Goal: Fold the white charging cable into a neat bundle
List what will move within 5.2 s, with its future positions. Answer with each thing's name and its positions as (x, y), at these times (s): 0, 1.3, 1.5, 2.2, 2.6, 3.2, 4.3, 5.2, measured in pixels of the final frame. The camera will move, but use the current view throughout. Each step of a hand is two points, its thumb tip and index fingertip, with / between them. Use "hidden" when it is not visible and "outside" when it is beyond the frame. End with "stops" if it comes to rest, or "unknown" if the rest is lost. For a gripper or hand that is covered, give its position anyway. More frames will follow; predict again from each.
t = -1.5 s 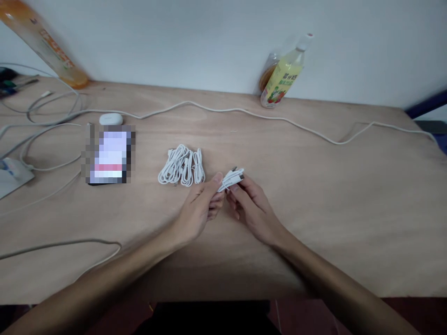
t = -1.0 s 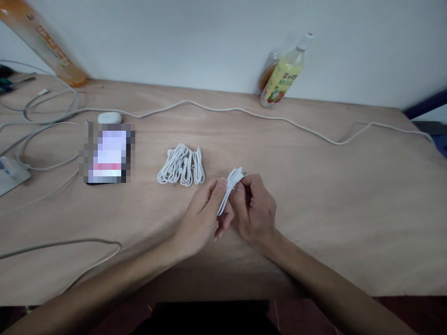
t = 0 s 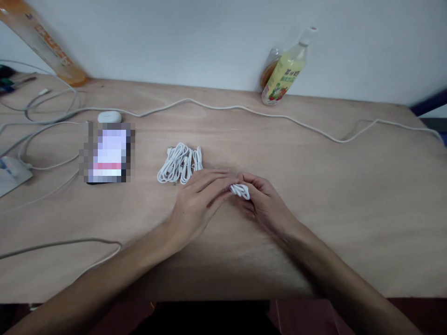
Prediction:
folded white charging cable: (240, 190) (239, 186) (239, 191) (235, 186) (234, 189) (236, 182) (232, 186) (234, 180)
left hand: (232, 191)/(243, 183) (225, 187)/(245, 176) (230, 191)/(244, 183) (242, 188)/(236, 189) (241, 186)/(237, 190) (239, 189)/(235, 185) (239, 183)/(237, 187) (238, 182)/(232, 184)
right hand: (229, 181)/(237, 194) (241, 176)/(243, 193) (238, 176)/(241, 194) (239, 182)/(242, 195) (240, 183)/(242, 197) (237, 173)/(244, 196) (241, 185)/(240, 200) (233, 177)/(236, 192)

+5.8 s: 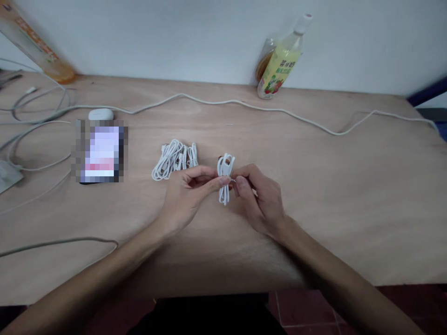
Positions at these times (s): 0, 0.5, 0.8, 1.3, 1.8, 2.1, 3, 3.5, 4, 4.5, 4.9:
folded white charging cable: (225, 179) (222, 175) (223, 175) (224, 178) (225, 174) (225, 178) (226, 187) (228, 186) (224, 171) (220, 168) (221, 170)
left hand: (233, 180)/(229, 181) (227, 172)/(226, 179) (228, 173)/(227, 179) (231, 177)/(227, 180) (231, 172)/(233, 178) (229, 172)/(237, 169) (231, 178)/(244, 168) (235, 178)/(239, 169) (231, 175)/(219, 171) stops
right hand: (237, 178)/(230, 186) (227, 180)/(231, 180) (228, 179)/(231, 180) (230, 184)/(238, 187) (236, 180)/(236, 180) (242, 170)/(242, 170) (238, 164)/(232, 171) (239, 166)/(233, 164) (225, 181)/(231, 177) (229, 178)/(229, 180) (229, 178)/(227, 177)

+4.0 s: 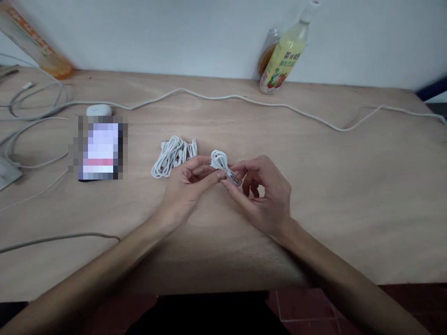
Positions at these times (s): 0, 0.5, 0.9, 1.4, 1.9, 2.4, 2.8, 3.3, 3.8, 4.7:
left hand: (232, 172)/(220, 168) (233, 170)/(220, 166) (230, 171)/(219, 169) (227, 171)/(221, 170) (227, 169)/(220, 171) (229, 169)/(226, 167) (233, 171)/(226, 185) (238, 174)/(236, 172) (236, 173)/(231, 173) (241, 176)/(232, 185)
right hand: (226, 179)/(232, 174) (230, 175)/(230, 177) (230, 176)/(227, 175) (233, 174)/(226, 177) (234, 174)/(224, 178) (234, 174)/(224, 179) (231, 174)/(228, 180) (226, 174)/(239, 175) (225, 177)/(229, 175) (225, 177)/(229, 175)

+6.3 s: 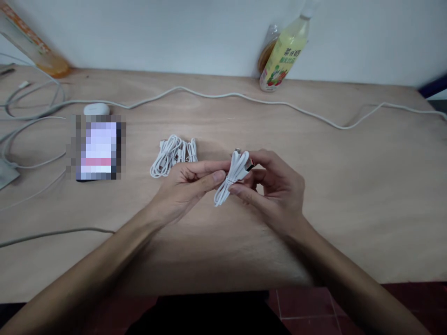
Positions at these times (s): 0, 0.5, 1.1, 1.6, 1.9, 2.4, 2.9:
folded white charging cable: (232, 177) (229, 179) (234, 167) (220, 166) (220, 179) (217, 171) (227, 175)
left hand: (235, 173)/(240, 166) (234, 176)/(235, 156) (230, 173)/(231, 171) (218, 154)/(214, 159) (217, 158)/(218, 163) (223, 164)/(210, 166) (225, 169)/(224, 166)
right hand: (223, 188)/(233, 160) (230, 176)/(231, 157) (243, 148)/(251, 167) (224, 178)/(226, 187) (216, 204)/(220, 199) (216, 181)/(223, 186) (220, 177)/(230, 181)

